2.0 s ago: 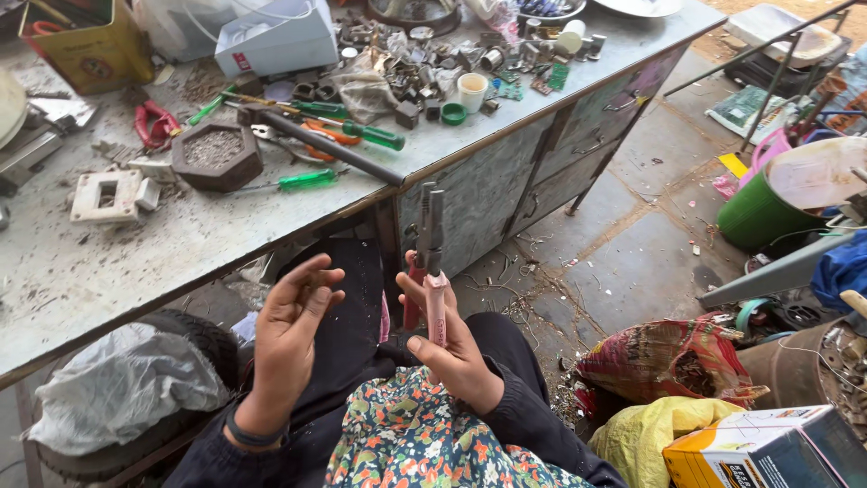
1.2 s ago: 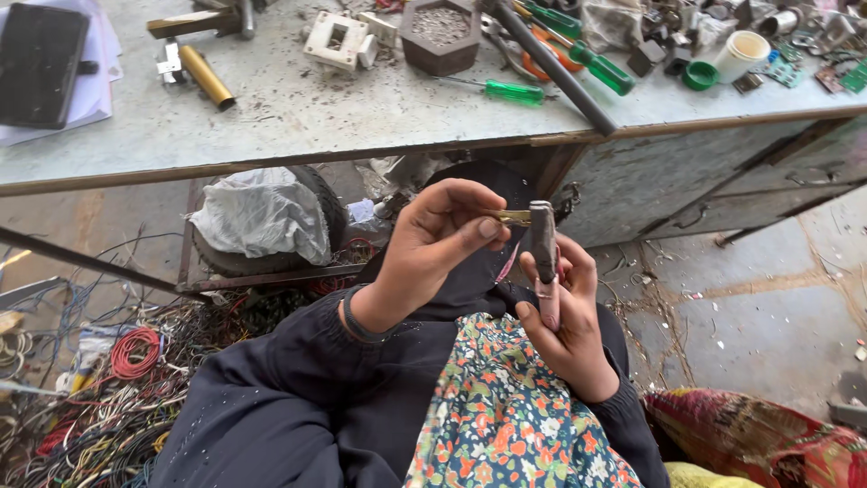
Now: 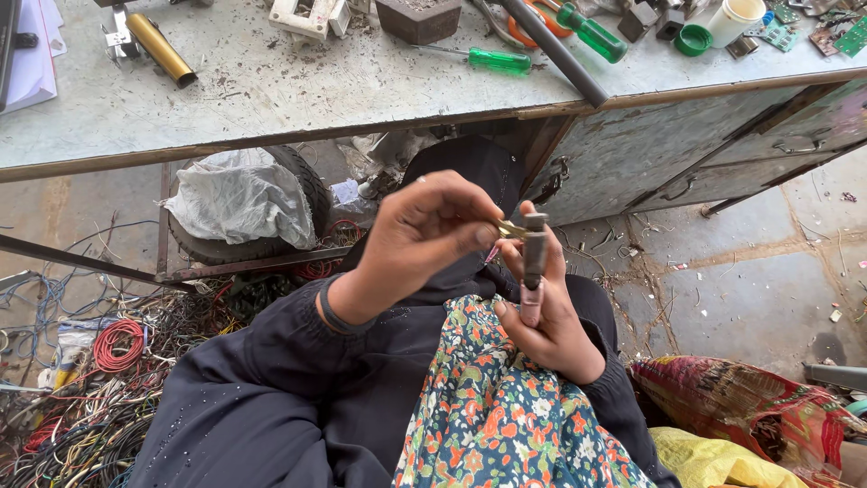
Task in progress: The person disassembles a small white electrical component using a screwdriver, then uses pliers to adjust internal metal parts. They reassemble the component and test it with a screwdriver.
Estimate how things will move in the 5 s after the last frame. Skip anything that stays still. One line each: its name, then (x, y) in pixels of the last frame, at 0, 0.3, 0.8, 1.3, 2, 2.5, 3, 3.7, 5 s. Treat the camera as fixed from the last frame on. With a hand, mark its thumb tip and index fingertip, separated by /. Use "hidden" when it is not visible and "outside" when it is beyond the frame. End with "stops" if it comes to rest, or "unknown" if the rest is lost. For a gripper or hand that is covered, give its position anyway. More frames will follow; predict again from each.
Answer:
pink-handled pliers: (532, 271) (556, 255) (527, 217) (497, 254) (506, 282) hidden hidden (595, 285) (413, 52)
small brass contact piece: (512, 230) (433, 121) outside hidden hidden (763, 440) hidden hidden hidden
left hand: (486, 232)/(490, 209) (419, 138)/(408, 122) outside outside outside (758, 426)/(762, 422) outside (649, 255)/(664, 252) outside
right hand: (499, 302)/(499, 241) (511, 294)/(521, 227) (521, 268)/(498, 230) (513, 295)/(492, 282) (532, 297)/(514, 285) (538, 314)/(524, 299) (546, 335)/(531, 323) (577, 296)/(571, 284) (412, 69)/(411, 50)

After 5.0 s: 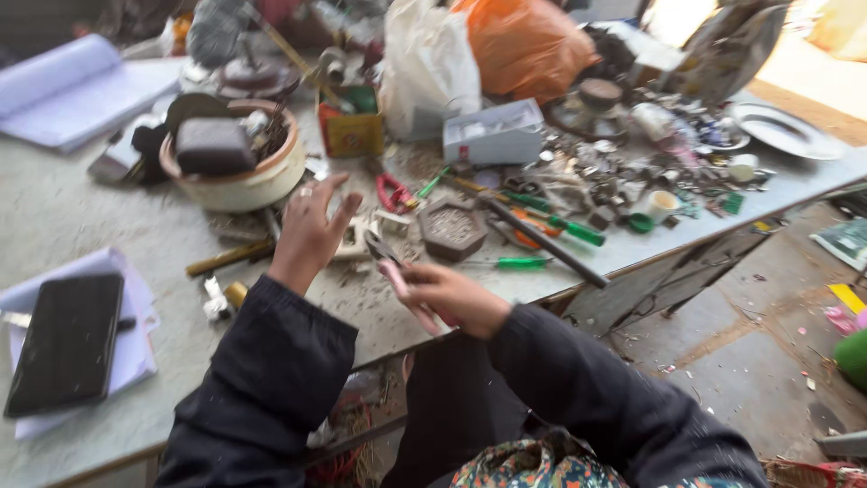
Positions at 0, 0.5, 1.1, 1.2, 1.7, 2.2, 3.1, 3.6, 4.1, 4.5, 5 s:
pink-handled pliers: (393, 274) (350, 282) stops
small green screwdriver: (516, 263) (516, 263) (521, 282) (518, 281) (504, 276) (491, 272) hidden hidden hidden (500, 265) (518, 251)
left hand: (356, 199)/(342, 176) (345, 193)/(333, 169) (358, 205)/(355, 185) (374, 229)/(376, 199) (377, 252)/(385, 229) (375, 250)/(371, 228) (380, 249)/(378, 221) (389, 245)/(385, 220) (397, 256)/(398, 232) (417, 268)/(418, 236) (372, 220)/(370, 193)
right hand: (398, 297)/(392, 273) (417, 296)/(402, 276) (488, 254)/(480, 243) (485, 257)/(476, 244) (483, 261)/(480, 245) (486, 262)/(481, 245) (489, 262)/(481, 247) (490, 260)/(483, 247) (496, 265)/(492, 250) (499, 257)/(502, 255) (518, 242)/(523, 234)

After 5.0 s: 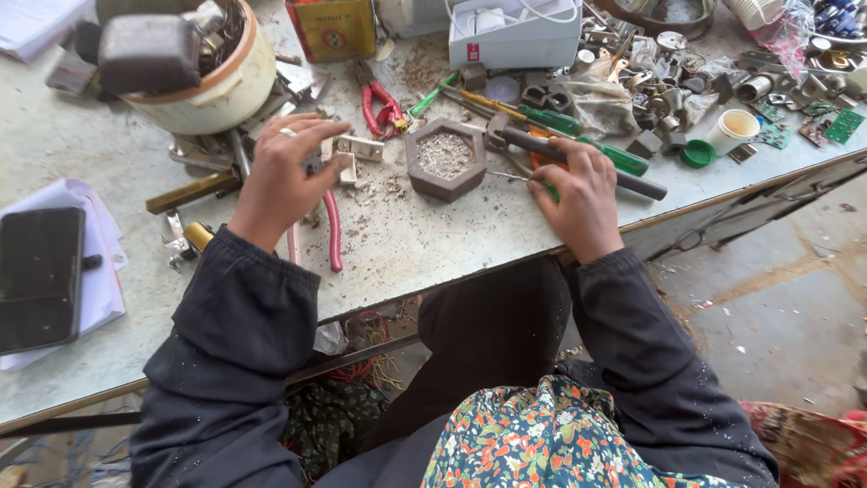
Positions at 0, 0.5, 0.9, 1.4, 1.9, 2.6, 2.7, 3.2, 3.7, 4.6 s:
open white cardboard box with cable: (515, 34) (515, 34) (512, 34) outside stops
white plastic bag of parts: (410, 16) (410, 16) (410, 16) (410, 16) outside outside outside outside (429, 9) (425, 21)
left hand: (347, 163)/(343, 129) (429, 55)/(391, 33) (479, 36)/(456, 52) outside (405, 8)/(397, 10) (421, 0)/(414, 2) (437, 34)/(429, 32) (404, 44)/(401, 30) (473, 77)/(492, 42) (396, 65)/(367, 43)

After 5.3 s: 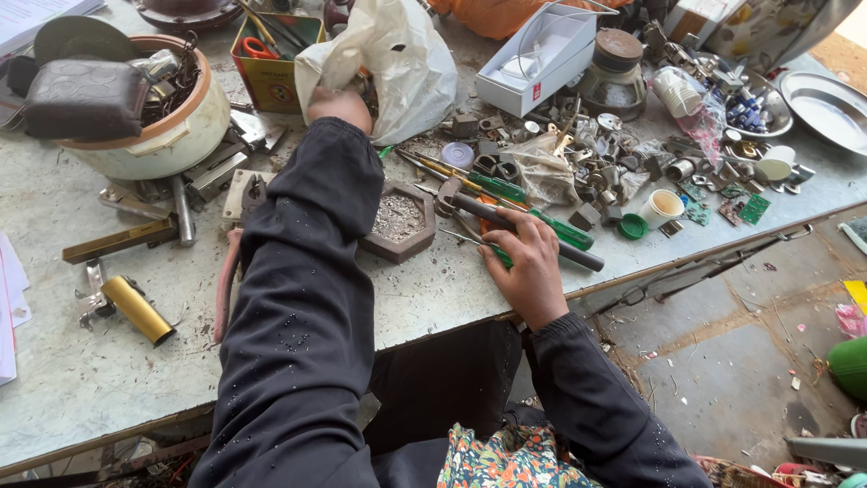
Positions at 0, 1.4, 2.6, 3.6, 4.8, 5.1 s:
left hand: (355, 97)/(350, 92) (360, 127)/(341, 79) (352, 105)/(337, 96) (356, 93)/(360, 69) (351, 70)/(351, 31) (373, 77)/(365, 71)

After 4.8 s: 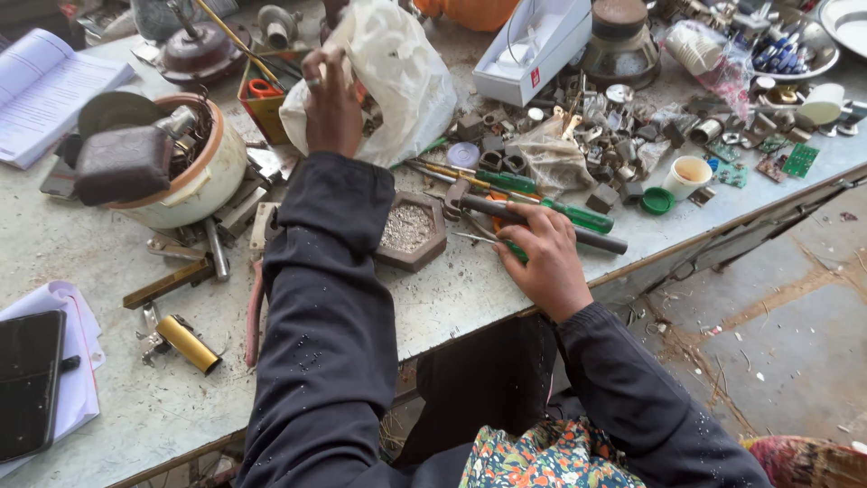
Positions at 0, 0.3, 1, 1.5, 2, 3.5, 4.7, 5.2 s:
white plastic bag of parts: (379, 88) (389, 76) (377, 87) (379, 87) (379, 76) (361, 110) stops
small white electrical switch: hidden hidden hidden hidden hidden (323, 193) (321, 199) (332, 214)
small green screwdriver: (512, 248) (522, 246) (513, 240) (515, 242) (517, 249) (515, 244) (485, 250) (485, 250)
left hand: (347, 90)/(338, 52) (370, 91)/(361, 87) (336, 64)/(334, 68) (384, 114)/(358, 102) (337, 57)/(342, 63) (305, 183)/(322, 186) (300, 184)/(332, 188) (318, 200)/(341, 202)
right hand: (497, 251)/(502, 240) (505, 245)/(512, 234) (505, 240)/(509, 229) (504, 239)/(508, 228) (507, 245)/(510, 234) (502, 229)/(509, 216) (320, 220)/(314, 179) (339, 214)/(327, 194)

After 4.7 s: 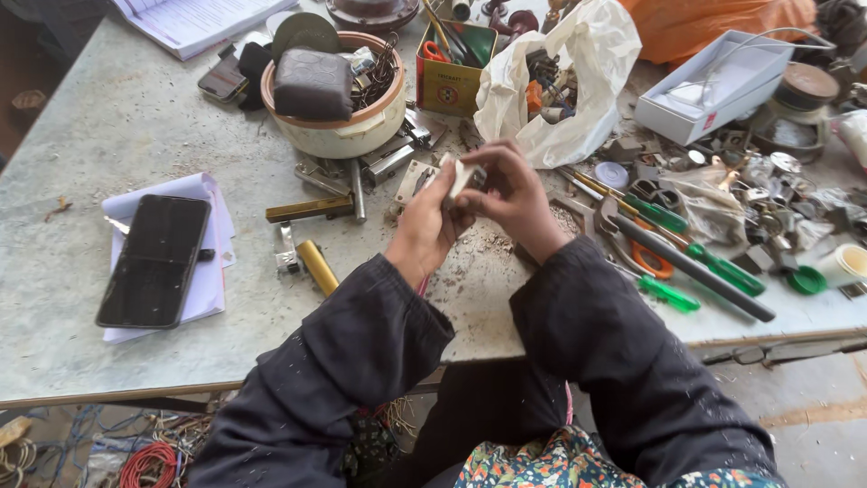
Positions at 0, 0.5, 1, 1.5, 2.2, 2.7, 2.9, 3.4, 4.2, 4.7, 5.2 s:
small white electrical switch: (461, 179) (458, 197) (462, 188) (463, 197) (462, 200) (458, 185) (458, 186) (456, 193) hidden hidden (436, 140)
left hand: (445, 160)/(470, 172) (448, 180)/(465, 189) (445, 174)/(464, 185) (450, 180)/(470, 189) (446, 188)/(465, 195) (471, 198)/(453, 149) (466, 203)/(449, 153) (466, 202)/(454, 159) (545, 178)/(553, 175) (499, 154)/(525, 158) (414, 113)/(455, 121)
right hand: (457, 197)/(464, 158) (470, 197)/(464, 176) (471, 205)/(467, 167) (483, 200)/(475, 182) (491, 186)/(485, 179) (484, 185)/(475, 178) (482, 189)/(476, 181) (564, 182)/(558, 175) outside outside (799, 439)/(810, 414)

